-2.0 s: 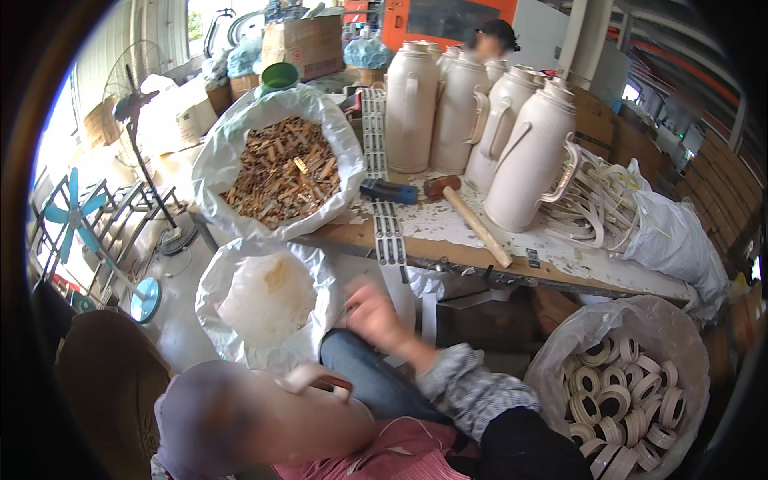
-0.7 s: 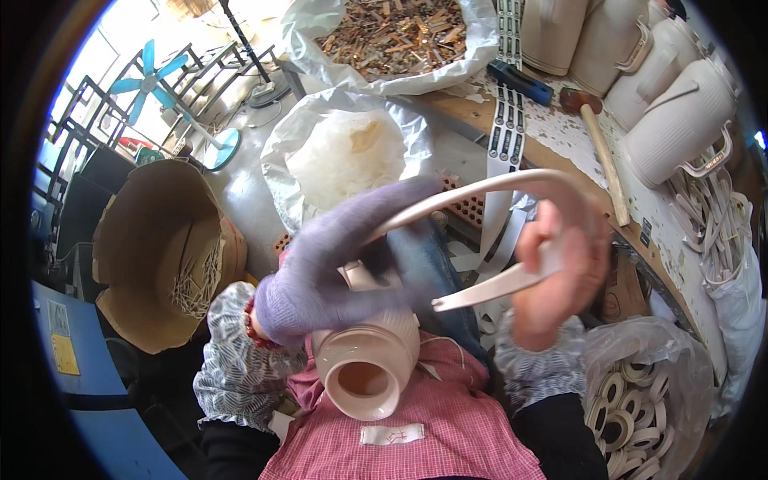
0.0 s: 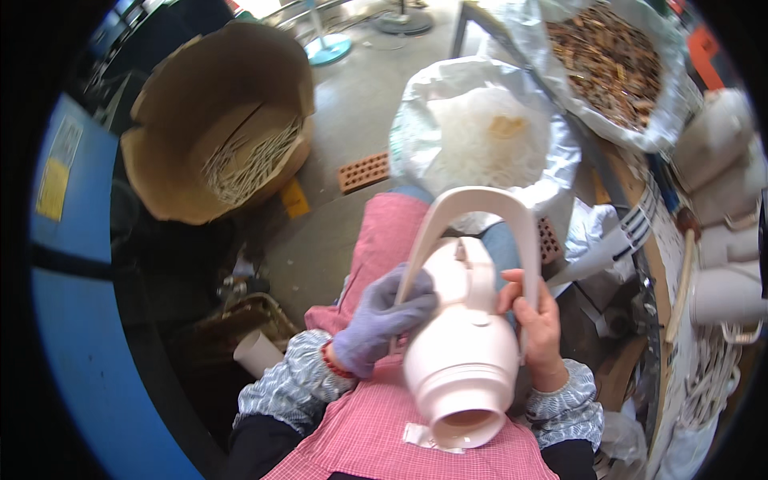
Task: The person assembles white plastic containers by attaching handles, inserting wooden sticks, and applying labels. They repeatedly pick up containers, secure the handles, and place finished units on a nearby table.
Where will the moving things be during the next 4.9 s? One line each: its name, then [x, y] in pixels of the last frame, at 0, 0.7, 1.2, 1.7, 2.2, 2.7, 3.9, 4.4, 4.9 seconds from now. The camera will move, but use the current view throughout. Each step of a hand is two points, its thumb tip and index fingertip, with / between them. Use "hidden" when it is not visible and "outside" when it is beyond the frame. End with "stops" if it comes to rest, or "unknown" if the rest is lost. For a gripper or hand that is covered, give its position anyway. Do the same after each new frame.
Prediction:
white plastic thermos jug: [462, 346] [484, 342] [402, 290] [753, 234] [728, 201] stops
white plastic thermos jug: [258, 355] [258, 355] [258, 355] [258, 355] [258, 355] [258, 355] [258, 355] [258, 355] [215, 382]
U-shaped plastic carry handle: [478, 199] [500, 189] [162, 238] hidden hidden hidden hidden hidden hidden
long strip of label stickers: [632, 228] [632, 228] [632, 228] [632, 228] [632, 228] [632, 228] [632, 228] [632, 216] [648, 221]
left hand: [431, 301]/[429, 291] [454, 282]/[456, 273] [303, 232]/[317, 202] [436, 267]/[454, 246] [436, 277]/[447, 263] [442, 272]/[452, 262] [386, 247]/[360, 179] [253, 328]/[246, 321] [261, 386]/[239, 385]
right hand: [516, 297]/[503, 272] [540, 277]/[521, 279] [481, 235]/[469, 194] [765, 250]/[762, 264] [700, 234]/[728, 240] [688, 244]/[695, 250] [643, 252]/[654, 242] [618, 248]/[631, 242] [653, 238]/[658, 228]

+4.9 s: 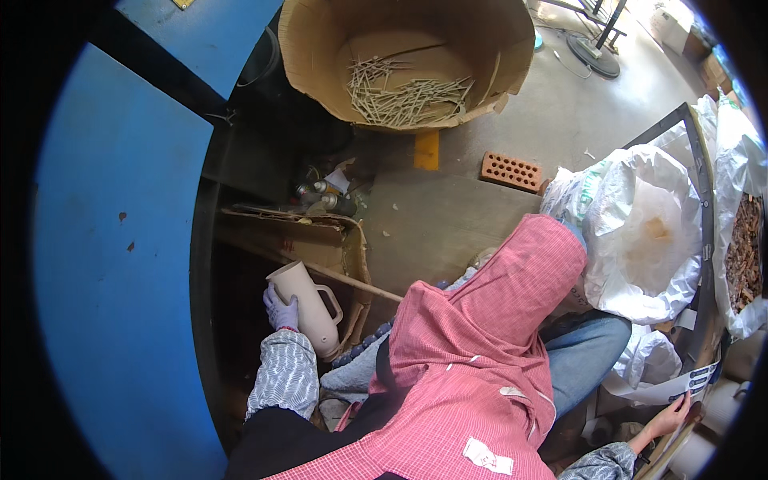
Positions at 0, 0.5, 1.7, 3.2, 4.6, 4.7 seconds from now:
white plastic thermos jug: [307, 310] [328, 272] [580, 296] [597, 299] [593, 252] [590, 250]
small dark label sticker: hidden hidden [547, 384] [612, 292] hidden hidden
left hand: [294, 297]/[272, 283] [336, 258]/[338, 246] [654, 238]/[642, 213] [607, 287]/[639, 223] [512, 157]/[457, 162] [518, 151]/[454, 162]
right hand: [684, 397]/[691, 392] [680, 404]/[685, 400] [553, 388]/[559, 385] [622, 295]/[625, 298] [624, 269]/[623, 270] [629, 265]/[629, 267]

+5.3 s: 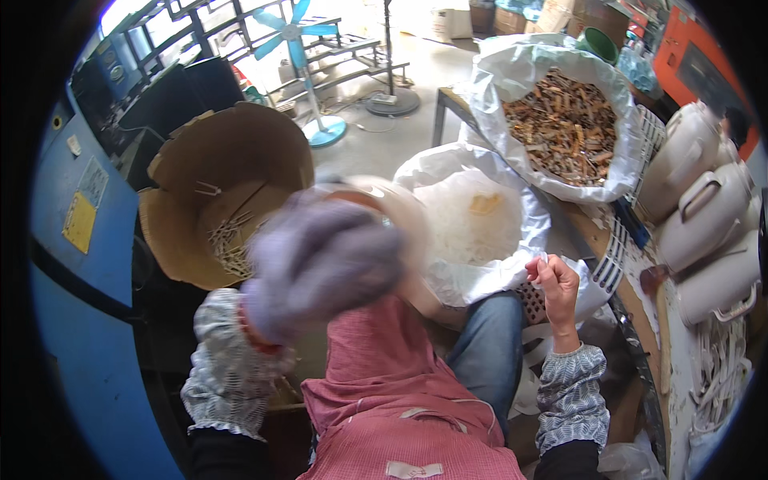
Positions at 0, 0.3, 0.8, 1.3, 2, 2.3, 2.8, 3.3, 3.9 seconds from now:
white plastic thermos jug: [378, 240] [465, 261] [456, 256] [458, 260] [442, 364] [444, 375] [439, 376] [435, 381] [459, 370]
translucent sealing ring: [540, 262] [557, 256] hidden hidden hidden hidden hidden hidden hidden
small brown handle insert: hidden hidden hidden hidden [563, 161] [570, 143] [449, 299] [438, 321] hidden
left hand: [384, 265]/[389, 234] [518, 294]/[534, 237] [514, 308]/[535, 245] [464, 304]/[448, 220] [430, 344]/[436, 311] [430, 341]/[433, 317] [438, 310]/[442, 292] [430, 333]/[436, 318] [439, 356]/[442, 334]
right hand: [540, 263]/[534, 273] [550, 276]/[548, 249] [511, 290]/[510, 284] [597, 196]/[588, 190] [560, 164]/[565, 163] [561, 150]/[565, 144] [455, 304]/[454, 293] [453, 329]/[449, 317] [557, 176]/[558, 170]

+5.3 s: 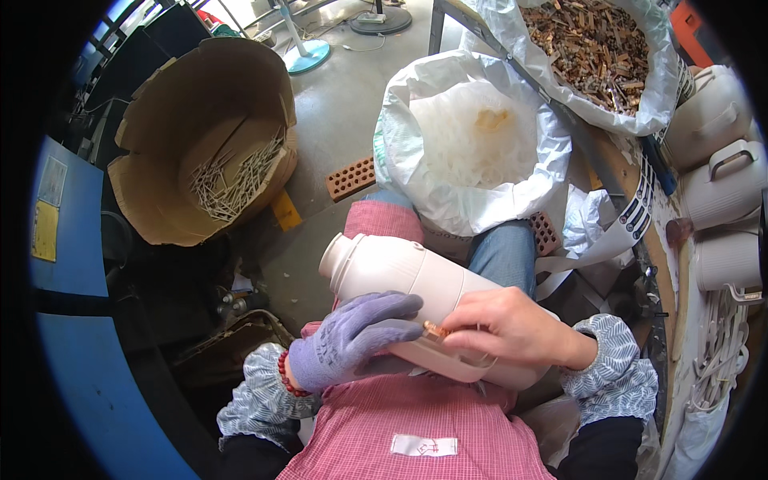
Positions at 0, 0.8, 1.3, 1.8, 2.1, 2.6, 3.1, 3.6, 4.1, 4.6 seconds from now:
white plastic thermos jug: [426, 300] [478, 303] [522, 341] [526, 261] [493, 200] [347, 200] [430, 244] [406, 315] [531, 307] [584, 313]
round base cap with black center: hidden hidden hidden [608, 436] [533, 390] [473, 333] [578, 256] hidden hidden hidden
small brown handle insert: [434, 330] [522, 321] [552, 316] [528, 167] [451, 110] [273, 152] [384, 170] hidden hidden hidden
left hand: [409, 368]/[418, 324] [416, 337]/[432, 301] [507, 223]/[509, 224] [422, 160]/[444, 172] [337, 155]/[370, 155] [219, 234]/[247, 223] [328, 242]/[331, 234] [415, 412]/[470, 432] [468, 275]/[491, 262] [560, 296]/[582, 306]
right hand: [450, 342]/[443, 328] [453, 352]/[457, 318] [626, 383]/[628, 379] [598, 437]/[619, 434] [603, 394]/[571, 351] [481, 352]/[469, 327] [549, 310]/[577, 277] [422, 256]/[426, 262] [707, 320]/[706, 319] [725, 316]/[720, 319]

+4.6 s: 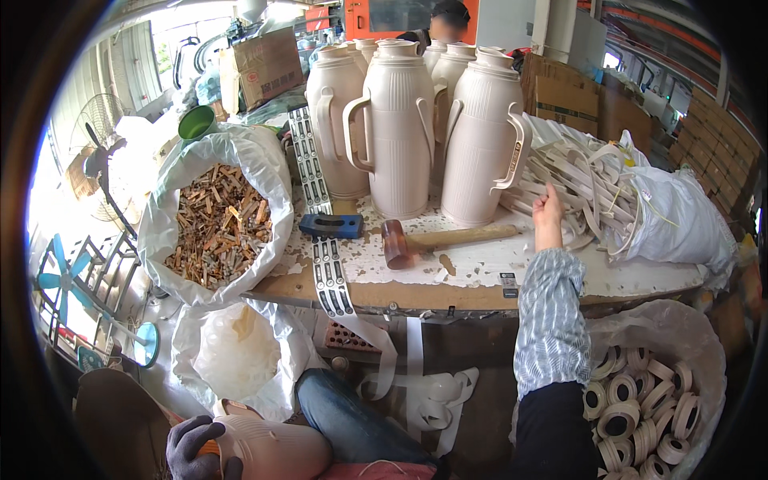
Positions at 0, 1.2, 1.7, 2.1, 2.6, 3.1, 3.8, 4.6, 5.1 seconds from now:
white plastic thermos jug: [266, 450] outside outside [331, 479] outside outside [422, 188] [409, 188] [409, 188]
U-shaped plastic carry handle: [546, 180] [190, 407] [209, 421] [215, 415] [212, 420] outside [363, 156] hidden hidden
long strip of label stickers: [332, 282] [332, 282] [332, 282] [332, 282] [332, 282] [332, 282] [332, 282] [332, 282] [387, 269]
left hand: [232, 457]/[219, 462] outside/[203, 464] outside/[247, 479] outside/[249, 467] outside/[246, 464] outside [249, 476]/[253, 470] [236, 464]/[234, 454] outside
right hand: [548, 181]/[549, 188] [268, 461]/[255, 440] [286, 458]/[272, 444] [284, 442]/[280, 444] [286, 463]/[267, 417] [243, 478]/[231, 465] [518, 145]/[506, 156] [348, 288]/[339, 269] [379, 243]/[377, 231]

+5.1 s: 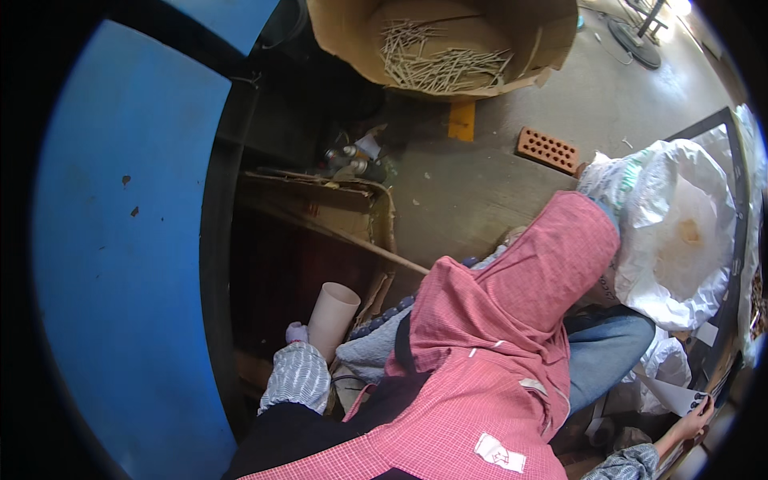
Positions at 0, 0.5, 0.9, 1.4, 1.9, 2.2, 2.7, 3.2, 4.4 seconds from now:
white plastic thermos jug: [330, 322] [332, 310] [610, 262] [644, 331] [641, 301] [646, 304] [634, 305] [704, 247] [738, 356]
small dark label sticker: hidden hidden hidden [663, 352] [641, 295] [649, 295] [632, 291] hidden hidden
long strip of label stickers: [690, 400] [701, 407] [706, 403] stops
left hand: [304, 322]/[300, 314] [337, 301]/[330, 297] [541, 404]/[554, 395] [676, 260]/[687, 167] [659, 241]/[677, 213] [653, 269]/[679, 216] [664, 251]/[672, 192] [744, 154]/[672, 56] unknown
right hand: [708, 399]/[714, 396] [710, 411]/[715, 410] [677, 321]/[727, 270] [608, 384]/[663, 361] [654, 301]/[654, 303] [663, 301]/[661, 303] [654, 290]/[660, 292] [646, 342]/[670, 320] [711, 337]/[706, 329]

